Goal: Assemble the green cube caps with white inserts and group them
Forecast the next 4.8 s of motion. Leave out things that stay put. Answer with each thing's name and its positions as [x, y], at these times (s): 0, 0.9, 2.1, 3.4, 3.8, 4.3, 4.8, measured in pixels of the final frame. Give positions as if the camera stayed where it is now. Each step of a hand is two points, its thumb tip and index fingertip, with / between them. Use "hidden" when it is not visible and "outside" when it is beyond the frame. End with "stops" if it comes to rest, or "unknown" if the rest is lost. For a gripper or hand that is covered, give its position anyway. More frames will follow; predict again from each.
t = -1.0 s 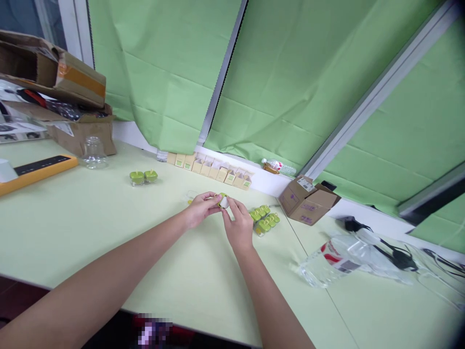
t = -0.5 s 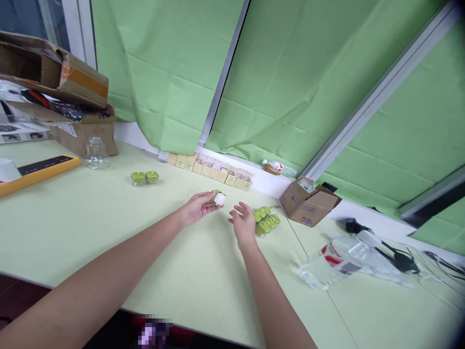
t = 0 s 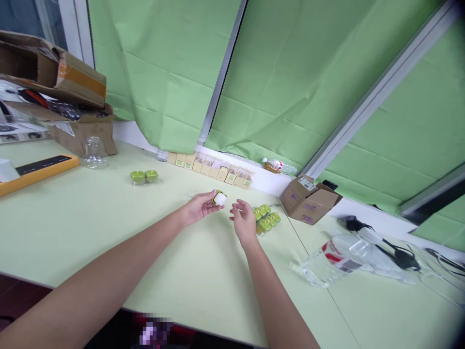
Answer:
green cube cap with white insert: [219, 199] [222, 206] [223, 215] [216, 214] [215, 216] [218, 221] [240, 228]
small clear plastic cup: [191, 200] [191, 200] hidden [212, 219] [214, 223] [217, 227] [237, 235]
left hand: [215, 191]/[221, 195] [221, 198]/[223, 202] [206, 193]/[205, 187] [217, 229]/[221, 216] [218, 221]/[225, 212] [216, 206]/[218, 203] [211, 200]/[211, 199]
right hand: [232, 207]/[235, 200] [229, 203]/[225, 204] [225, 207]/[225, 210] [220, 210]/[216, 210] [219, 211]/[215, 211] [222, 215]/[220, 218] [245, 221]/[245, 225]

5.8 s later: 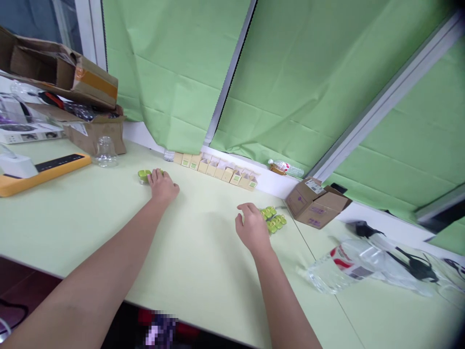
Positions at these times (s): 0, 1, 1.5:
green cube cap: [156, 174] [222, 217] [228, 215]
small clear plastic cup: [175, 191] [220, 222] [214, 206]
left hand: [174, 184]/[167, 174] [222, 225]/[230, 211] [217, 211]/[219, 200]
right hand: [242, 215]/[237, 208] [223, 214]/[222, 215] [231, 208]/[232, 211]

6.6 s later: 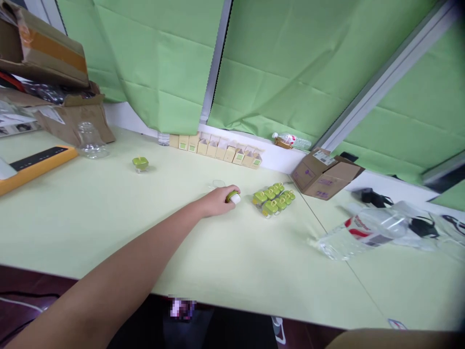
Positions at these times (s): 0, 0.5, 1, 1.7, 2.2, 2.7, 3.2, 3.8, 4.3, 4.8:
green cube cap: [232, 196] [232, 196] [229, 193] [220, 190] [218, 187] [216, 186] [212, 185] [220, 193] [216, 188] [212, 185]
white cube insert: [235, 199] [235, 199] [233, 195] [224, 189] [222, 191] hidden hidden hidden hidden hidden
left hand: [233, 206]/[240, 197] [233, 205]/[240, 197] [229, 203]/[236, 193] [223, 196]/[229, 185] [222, 197]/[228, 186] [218, 195]/[222, 184] [216, 184]/[218, 183] [222, 182]/[226, 185] [216, 176]/[219, 181] [224, 183]/[219, 182]

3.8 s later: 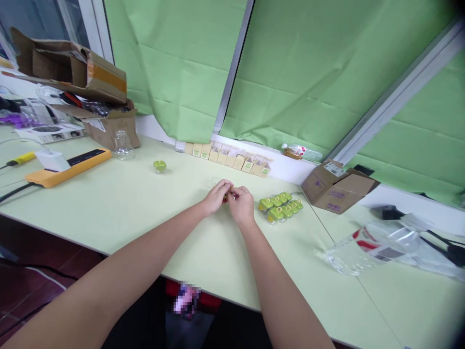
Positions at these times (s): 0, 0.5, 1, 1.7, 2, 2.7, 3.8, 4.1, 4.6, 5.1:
green cube cap: [227, 195] [224, 190] [220, 186] [222, 187] [222, 186] [229, 189] [232, 190] stops
left hand: [230, 185]/[233, 188] [225, 179]/[227, 184] [231, 186]/[227, 185] [223, 181]/[226, 180] [224, 184]/[224, 185] [229, 185]/[233, 188] [233, 185]/[231, 190] [234, 186]/[232, 190] [235, 187]/[231, 190] [235, 187]/[235, 188]

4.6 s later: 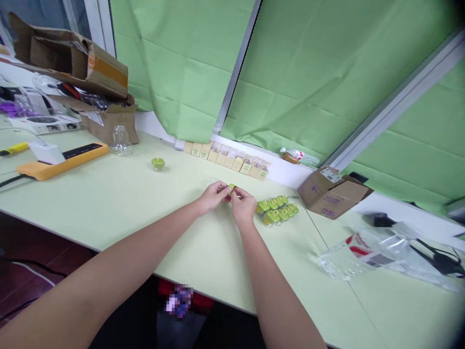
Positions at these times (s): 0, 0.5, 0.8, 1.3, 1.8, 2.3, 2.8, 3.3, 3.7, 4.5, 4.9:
green cube cap: [232, 189] [230, 188] [232, 188] [229, 190] [226, 188] [228, 188] [229, 186] [228, 187] [228, 188] [218, 179] [220, 180]
left hand: [233, 188]/[229, 191] [233, 188]/[233, 189] [234, 188]/[233, 189] [229, 189]/[228, 191] [223, 187]/[224, 189] [227, 183]/[227, 186] [228, 183]/[229, 185] [229, 186]/[229, 187] [228, 187]/[226, 187] [217, 175]/[215, 177] [219, 176]/[218, 179]
right hand: [232, 190]/[230, 189] [230, 190]/[226, 190] [233, 189]/[229, 189] [231, 190]/[228, 188] [228, 190]/[227, 188] [229, 189]/[228, 186] [229, 186]/[229, 186] [229, 186]/[234, 182] [226, 188]/[228, 184] [226, 205]/[226, 192] [226, 195]/[232, 188]

